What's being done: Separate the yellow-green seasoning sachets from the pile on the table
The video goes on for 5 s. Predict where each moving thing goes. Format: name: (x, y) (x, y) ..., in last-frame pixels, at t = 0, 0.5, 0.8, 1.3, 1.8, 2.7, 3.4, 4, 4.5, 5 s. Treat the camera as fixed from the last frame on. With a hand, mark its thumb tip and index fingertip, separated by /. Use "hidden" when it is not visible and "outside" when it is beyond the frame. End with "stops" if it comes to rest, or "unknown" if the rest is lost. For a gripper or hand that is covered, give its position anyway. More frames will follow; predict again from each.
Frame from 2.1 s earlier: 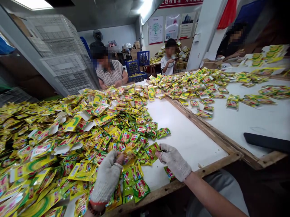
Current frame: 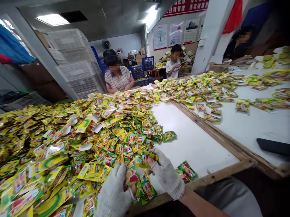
yellow-green seasoning sachet: (147, 159) (152, 170) (153, 168) hidden hidden hidden hidden hidden hidden hidden
small yellow-green carton: (132, 180) (145, 184) (145, 180) (146, 182) (143, 181) hidden hidden hidden hidden hidden
bunch of yellow-green sachets: hidden hidden hidden hidden hidden hidden (143, 156) (155, 162) (154, 165) (150, 164)
small yellow-green carton: hidden hidden hidden hidden hidden hidden hidden hidden (115, 161) (135, 172)
left hand: (129, 182)/(124, 166) (142, 188)/(138, 170) (146, 187)/(138, 169) (143, 187)/(140, 169) (145, 178)/(141, 169) (129, 141)/(131, 136) (138, 159)/(136, 157) (87, 151)/(86, 142) (112, 169)/(110, 153) (129, 179)/(129, 160)
right hand: (148, 157)/(147, 153) (152, 167)/(152, 169) (152, 165)/(151, 163) (159, 183)/(158, 188) (153, 176)/(154, 182) (142, 147)/(144, 148) (150, 158)/(151, 160) (150, 158)/(150, 154) (148, 159)/(150, 161) (146, 154)/(147, 157)

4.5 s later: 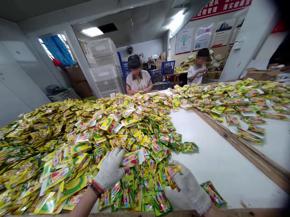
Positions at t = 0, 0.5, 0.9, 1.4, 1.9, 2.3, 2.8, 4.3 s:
bunch of yellow-green sachets: (172, 175) (169, 172) (170, 163) (168, 170) hidden hidden hidden hidden
small yellow-green carton: (131, 159) (150, 175) (161, 180) (158, 177) (160, 175) (162, 178) (166, 188) hidden
left hand: (128, 166)/(127, 150) (144, 181)/(146, 162) (161, 184)/(155, 171) (156, 183)/(153, 165) (154, 182)/(152, 164) (159, 182)/(156, 166) (166, 197)/(160, 170) (148, 172)/(149, 176)
right hand: (166, 166)/(166, 168) (165, 160)/(165, 164) (169, 159)/(168, 159) (170, 170)/(169, 164) (172, 175)/(167, 168) (173, 182)/(166, 169) (169, 187)/(167, 190) (159, 177)/(158, 174)

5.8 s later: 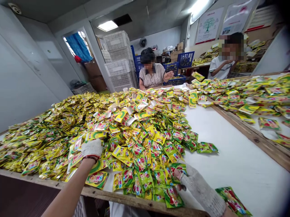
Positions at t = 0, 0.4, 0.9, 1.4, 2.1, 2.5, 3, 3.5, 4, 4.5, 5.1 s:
small yellow-green carton: hidden (152, 164) (163, 179) (161, 172) (166, 176) (169, 176) (170, 179) (173, 172) outside hidden hidden
bunch of yellow-green sachets: hidden hidden hidden hidden hidden hidden hidden hidden hidden (180, 166) (176, 174)
left hand: (102, 145)/(98, 145) (151, 164)/(153, 150) (163, 175)/(162, 166) (163, 175)/(156, 158) (156, 181)/(161, 166) (157, 181)/(162, 164) (157, 182)/(165, 165) (172, 175)/(165, 165) (174, 149)/(168, 146) (173, 157)/(169, 153) (135, 167)/(135, 163)
right hand: (174, 170)/(173, 170) (177, 163)/(172, 164) (175, 164)/(171, 161) (177, 162)/(173, 160) (177, 166)/(176, 160) (179, 170)/(180, 174) (178, 184)/(180, 192) (182, 175)/(191, 184) (194, 152)/(194, 149) (184, 164)/(183, 161) (173, 171)/(173, 167)

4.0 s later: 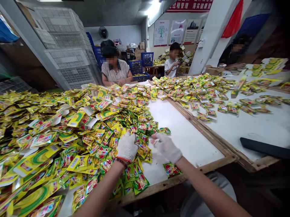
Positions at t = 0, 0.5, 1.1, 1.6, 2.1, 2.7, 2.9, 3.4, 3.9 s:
bunch of yellow-green sachets: hidden (144, 155) (141, 163) (138, 167) (140, 167) (142, 169) (140, 168) stops
small yellow-green carton: hidden hidden hidden hidden hidden (43, 156) (52, 162) (60, 157) (74, 149)
left hand: (139, 141)/(134, 140) (136, 149)/(134, 146) (97, 175)/(98, 170) (31, 195)/(34, 187) (29, 192)/(37, 178) (44, 161)/(43, 154) (46, 165)/(50, 152) (50, 163)/(61, 153) (76, 153)/(78, 143)
right hand: (153, 139)/(154, 137) (146, 152)/(146, 150) (137, 162)/(138, 158) (135, 166)/(136, 159) (138, 165)/(139, 159) (139, 166)/(140, 160) (137, 166)/(139, 159) (138, 166)/(139, 159) (140, 163)/(140, 158)

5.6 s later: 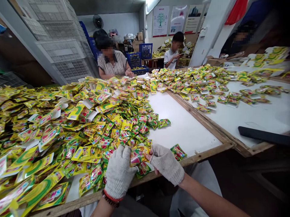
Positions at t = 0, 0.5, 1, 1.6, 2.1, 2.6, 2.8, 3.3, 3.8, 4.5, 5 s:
small yellow-green carton: (136, 158) (136, 169) (137, 169) hidden hidden hidden hidden hidden hidden hidden hidden
small yellow-green carton: (39, 192) (39, 192) (39, 192) (39, 192) (81, 173) (131, 152) (125, 164) (132, 185) (130, 192) (139, 181) (156, 134)
left hand: (131, 163)/(129, 148) (134, 172)/(131, 157) (136, 174)/(133, 158) (79, 177)/(78, 168) (76, 183)/(80, 164) (117, 163)/(111, 149) (116, 157)/(134, 151) (126, 161)/(144, 170) (127, 163)/(147, 174) (133, 164)/(158, 183) (126, 126)/(129, 119)
right hand: (147, 153)/(151, 157) (140, 174)/(138, 174) (134, 171)/(139, 180) unknown

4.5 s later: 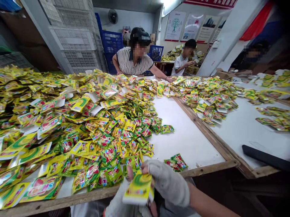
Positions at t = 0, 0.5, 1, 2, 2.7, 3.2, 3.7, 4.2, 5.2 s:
small yellow-green carton: (138, 188) (159, 140) hidden hidden hidden hidden hidden hidden hidden
bunch of yellow-green sachets: hidden hidden (145, 137) (196, 146) (192, 146) (183, 144) (164, 149) (166, 149) hidden
small yellow-green carton: hidden hidden hidden (167, 135) (164, 139) (158, 150) (156, 154) (158, 151) (141, 168)
left hand: (134, 169)/(158, 193) (130, 126)/(133, 120) (131, 137)/(125, 131) (168, 141)/(162, 132) (164, 140)/(161, 132) (155, 153)/(156, 141) (154, 156)/(155, 142) (154, 154)/(156, 141) (130, 168)/(125, 155)
right hand: (150, 176)/(143, 170) (158, 136)/(158, 132) (147, 137)/(152, 138) (197, 143)/(195, 142) (195, 144)/(191, 143) (188, 141)/(183, 140) (166, 146)/(165, 147) (167, 148)/(164, 143) (147, 160)/(150, 159)

